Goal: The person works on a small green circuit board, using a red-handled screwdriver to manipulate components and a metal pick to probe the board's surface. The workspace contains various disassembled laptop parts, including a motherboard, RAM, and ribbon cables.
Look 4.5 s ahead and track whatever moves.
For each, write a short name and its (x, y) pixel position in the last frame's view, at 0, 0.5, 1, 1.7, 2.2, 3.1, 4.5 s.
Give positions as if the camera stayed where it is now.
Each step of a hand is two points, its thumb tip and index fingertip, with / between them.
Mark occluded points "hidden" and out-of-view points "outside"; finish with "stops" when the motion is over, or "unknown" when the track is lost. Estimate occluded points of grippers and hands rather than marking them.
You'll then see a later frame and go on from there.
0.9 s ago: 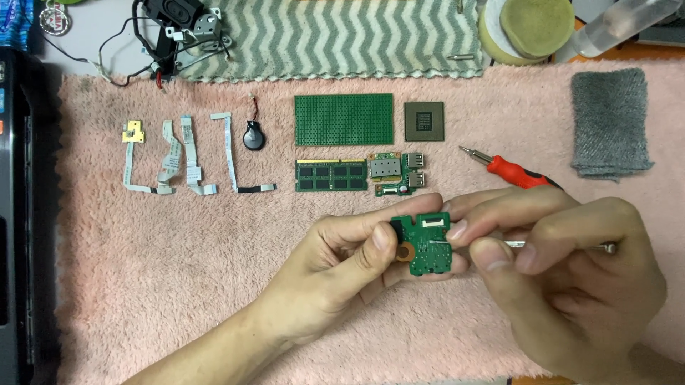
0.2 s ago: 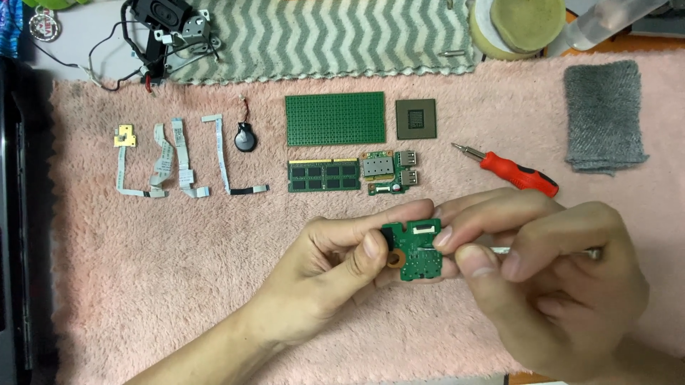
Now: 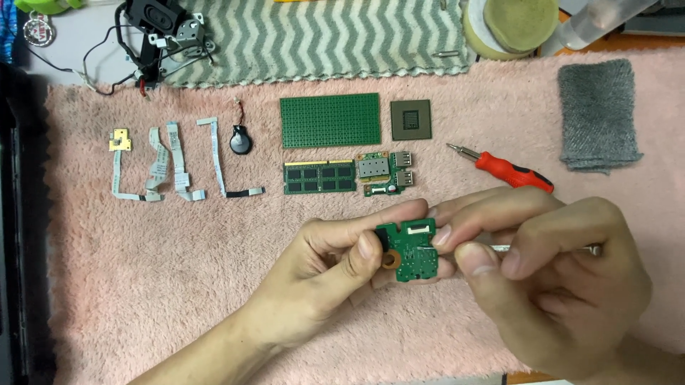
right hand: (468, 251)/(518, 259) (488, 245)/(534, 260) (475, 247)/(523, 257) (481, 243)/(530, 259) (486, 245)/(534, 256) (484, 244)/(529, 257) (482, 234)/(526, 250)

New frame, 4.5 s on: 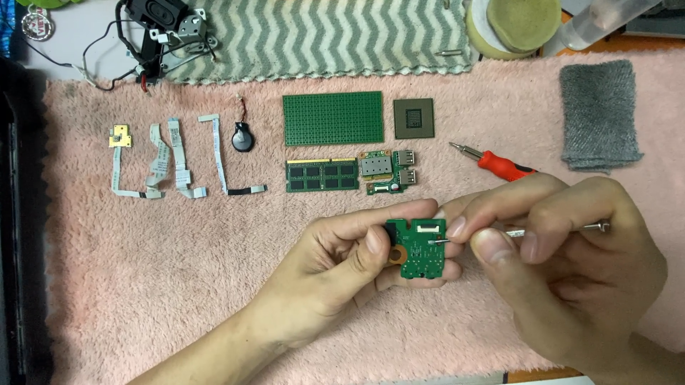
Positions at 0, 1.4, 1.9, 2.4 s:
small green circuit board with white connector: (417, 248) (409, 236) stops
thin metal pick: (518, 233) (505, 242) stops
left hand: (382, 241)/(432, 210) (376, 240)/(420, 195) (371, 234)/(417, 192) (368, 231)/(418, 191)
right hand: (488, 231)/(533, 247) (477, 243)/(523, 253) (472, 244)/(521, 260) (469, 245)/(518, 256)

